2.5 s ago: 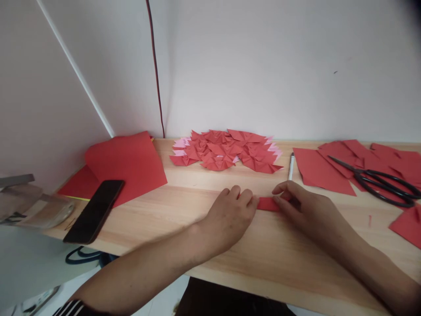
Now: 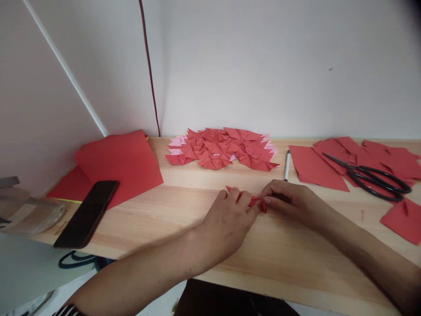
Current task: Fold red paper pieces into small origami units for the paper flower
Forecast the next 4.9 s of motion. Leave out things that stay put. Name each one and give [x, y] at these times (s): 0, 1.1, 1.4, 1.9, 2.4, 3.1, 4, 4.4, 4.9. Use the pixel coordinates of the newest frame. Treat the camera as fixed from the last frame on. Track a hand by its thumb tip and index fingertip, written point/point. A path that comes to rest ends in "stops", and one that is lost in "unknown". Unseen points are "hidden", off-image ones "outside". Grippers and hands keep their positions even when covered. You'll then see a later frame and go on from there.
left hand: [246, 218]/[257, 204] [250, 225]/[247, 211] [249, 226]/[246, 213] [250, 225]/[245, 213] [251, 219]/[253, 205] [250, 217]/[252, 203] stops
right hand: [265, 197]/[266, 204] [260, 195]/[271, 204] [260, 194]/[270, 203] [260, 194]/[268, 203] [261, 194]/[267, 202] [261, 193]/[268, 201] [263, 193]/[270, 201] [267, 192]/[269, 199] [287, 215]/[268, 206]

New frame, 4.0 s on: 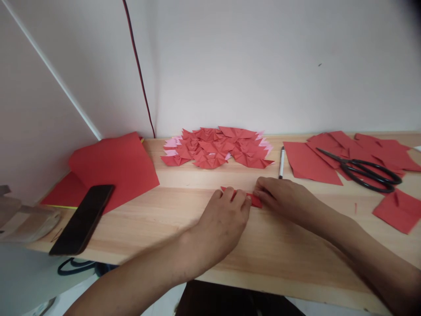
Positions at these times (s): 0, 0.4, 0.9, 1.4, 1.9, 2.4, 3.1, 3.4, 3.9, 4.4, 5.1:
folded red paper strip: [253, 200] [253, 200] [253, 200] [253, 200] [254, 200] [252, 199] [239, 195] [238, 191] [236, 201] [246, 184] [234, 194]
left hand: [242, 213]/[247, 202] [238, 213]/[246, 201] [239, 213]/[247, 199] [240, 214]/[247, 201] [241, 212]/[244, 205] [243, 210]/[243, 207] [238, 199]/[235, 191] [232, 194]/[232, 192] [240, 184]/[242, 187] [241, 180]/[245, 180] [236, 177]/[234, 185]
right hand: [258, 190]/[265, 198] [261, 190]/[264, 196] [281, 211]/[263, 204] [277, 215]/[258, 204] [274, 219]/[259, 205] [266, 217]/[257, 203] [259, 208]/[247, 200] [251, 181]/[246, 191] [249, 173]/[251, 186] [248, 174]/[253, 188] [244, 178]/[249, 192]

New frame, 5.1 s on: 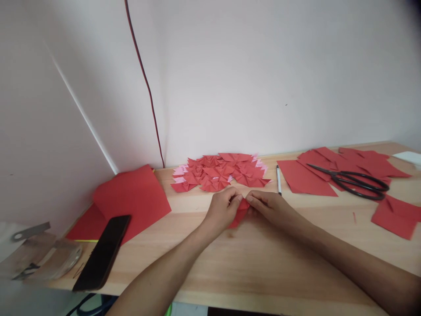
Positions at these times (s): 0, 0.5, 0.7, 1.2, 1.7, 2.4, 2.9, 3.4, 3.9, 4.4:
folded red paper strip: [240, 213] [235, 220] [235, 219] [236, 219] [235, 217] [234, 218] [236, 219] [238, 218] [243, 218] [244, 217]

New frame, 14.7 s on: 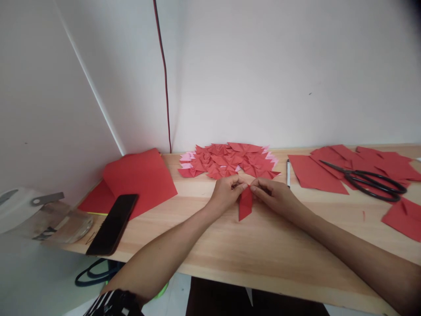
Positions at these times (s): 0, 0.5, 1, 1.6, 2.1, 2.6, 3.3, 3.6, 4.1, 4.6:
folded red paper strip: [245, 203] [246, 201] [246, 203] [249, 205] [247, 204] [250, 210] [251, 198] [250, 197] [254, 204] [259, 210]
right hand: [253, 187]/[255, 194] [253, 186]/[255, 194] [254, 186]/[257, 194] [254, 186]/[257, 194] [255, 186]/[259, 194] [256, 189]/[259, 196] [260, 183]/[263, 192] [258, 184]/[261, 193] [256, 186]/[259, 195] [256, 190]/[259, 196]

